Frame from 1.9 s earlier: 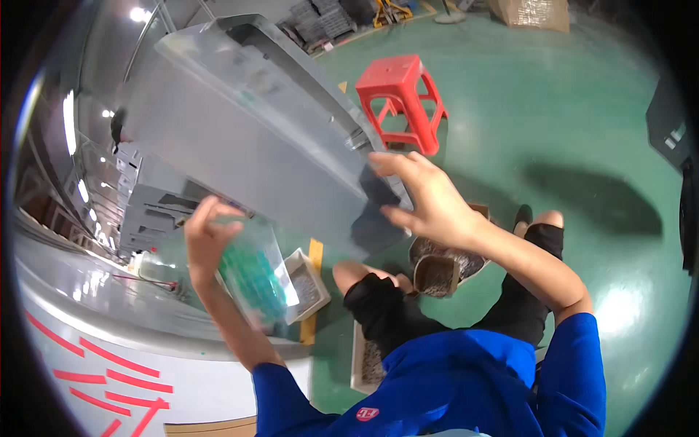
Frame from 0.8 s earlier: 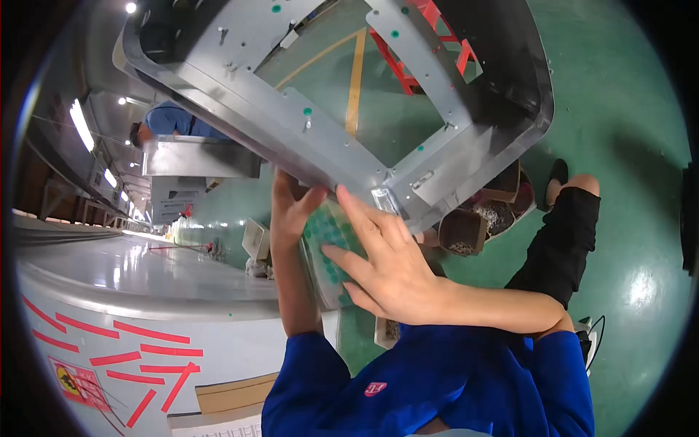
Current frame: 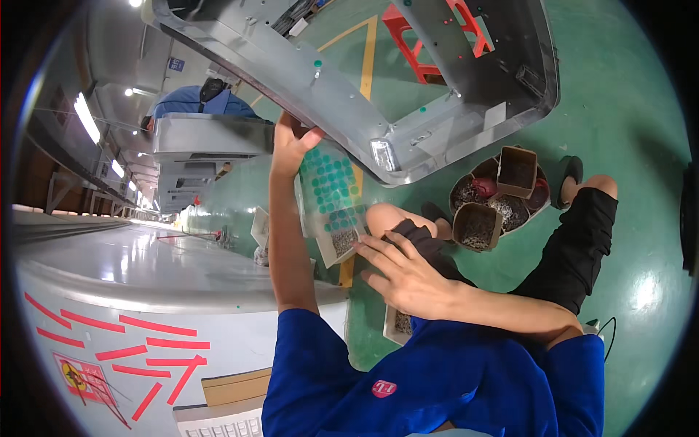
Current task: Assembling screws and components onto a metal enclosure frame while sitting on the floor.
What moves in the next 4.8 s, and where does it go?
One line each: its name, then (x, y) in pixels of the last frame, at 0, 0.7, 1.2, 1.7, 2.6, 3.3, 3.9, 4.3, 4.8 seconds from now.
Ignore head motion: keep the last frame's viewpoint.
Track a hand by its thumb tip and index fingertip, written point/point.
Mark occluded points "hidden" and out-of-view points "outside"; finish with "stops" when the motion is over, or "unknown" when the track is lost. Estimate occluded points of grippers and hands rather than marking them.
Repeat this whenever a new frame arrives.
clear sheet of green dot stickers: (330, 190) (380, 183) (426, 192) (457, 204) (461, 253) (441, 236) (377, 168) (360, 112) (333, 178)
gray metal enclosure frame: (366, 68) (446, 69) (447, 39) outside (613, 47) hidden hidden hidden hidden
gray metal enclosure frame: (212, 137) (212, 137) (212, 137) (212, 137) (212, 137) (212, 137) (249, 134) (229, 114) (230, 117)
left hand: (321, 130)/(311, 98) (382, 107)/(346, 62) (442, 104)/(371, 51) (454, 108)/(393, 55) (449, 189)/(450, 193) (413, 177)/(419, 179) (344, 131)/(315, 131) (325, 88)/(301, 103) (299, 142)/(282, 144)
right hand: (388, 292)/(373, 274) (426, 271)/(418, 259) (490, 200)/(503, 156) (510, 200)/(523, 161) (632, 221)/(639, 206) unknown

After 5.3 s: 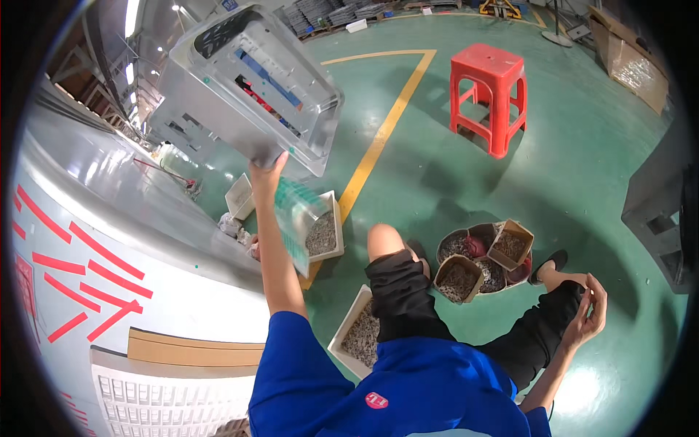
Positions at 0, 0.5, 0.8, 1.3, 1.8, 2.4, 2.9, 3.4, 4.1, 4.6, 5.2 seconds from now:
clear sheet of green dot stickers: (297, 219) (321, 179) (306, 196) (289, 220) (288, 219) (308, 208) (340, 219) (360, 216) (438, 226) (442, 230) (281, 352)
gray metal enclosure frame: (260, 90) (295, 79) (315, 83) (331, 115) (335, 131) (335, 82) (355, 72) (368, 73) (458, 33) stops
left hand: (287, 155)/(258, 151) (310, 130)/(276, 122) (300, 142)/(287, 126) (285, 168)/(283, 152) (284, 173)/(283, 154) (309, 163)/(297, 133) (350, 158)/(317, 131) (378, 149)/(327, 127) (441, 161)/(424, 142) (443, 169)/(448, 167) (326, 302)/(349, 283)
right hand: (590, 293)/(591, 280) (550, 290)/(550, 284) (560, 286)/(564, 278) (576, 273)/(580, 270) (574, 273)/(581, 269) (573, 275)/(583, 272) (573, 275)/(582, 274) (570, 273)/(578, 272) (574, 272)/(584, 270) (575, 274)/(584, 270) (569, 273)/(581, 268)

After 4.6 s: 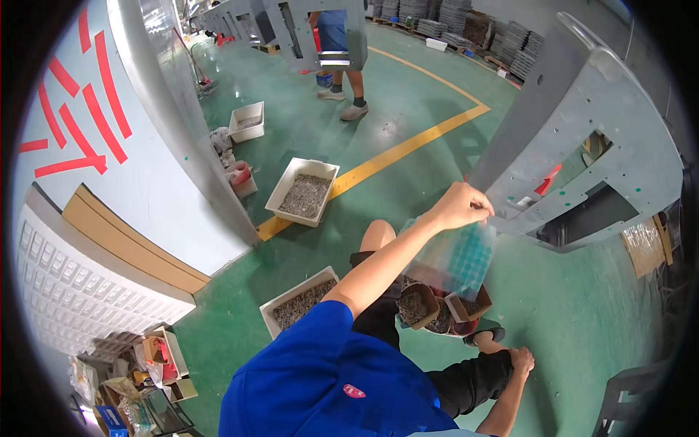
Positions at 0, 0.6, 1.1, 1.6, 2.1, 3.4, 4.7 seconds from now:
clear sheet of green dot stickers: (457, 257) (341, 306) (441, 226) (439, 272) (433, 381) (381, 265) (383, 309)
left hand: (486, 211)/(489, 212) (425, 271)/(455, 263) outside outside (248, 413)/outside (393, 242)/(410, 239) (414, 255)/(420, 259)
right hand: (512, 351)/(520, 352) (508, 348)/(518, 349) (503, 348)/(511, 352) (505, 344)/(513, 348) (500, 348)/(509, 353) (465, 355)/(468, 351) (457, 351)/(461, 348)

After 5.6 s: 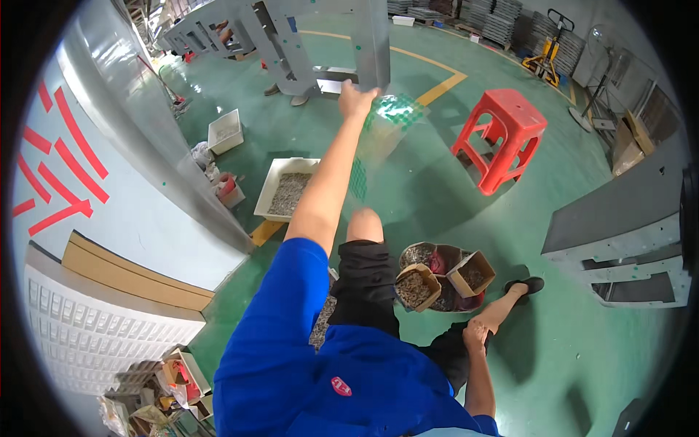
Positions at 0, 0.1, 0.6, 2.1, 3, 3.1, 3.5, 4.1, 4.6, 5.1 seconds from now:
clear sheet of green dot stickers: (388, 126) (402, 109) (414, 140) (309, 164) (282, 164) (285, 161) (295, 163) (307, 164) (315, 173) (342, 181)
gray metal enclosure frame: (325, 46) (327, 45) (356, 52) (344, 53) (342, 64) (339, 66) (352, 70) (372, 76) (398, 69) (424, 66)
left hand: (380, 93)/(354, 82) (389, 77)/(353, 66) (414, 86)/(387, 80) (323, 113)/(292, 81) (298, 119)/(290, 93) (302, 119)/(292, 93) (311, 120)/(303, 93) (329, 122)/(325, 95) (338, 131)/(340, 99) (372, 138)/(365, 98)

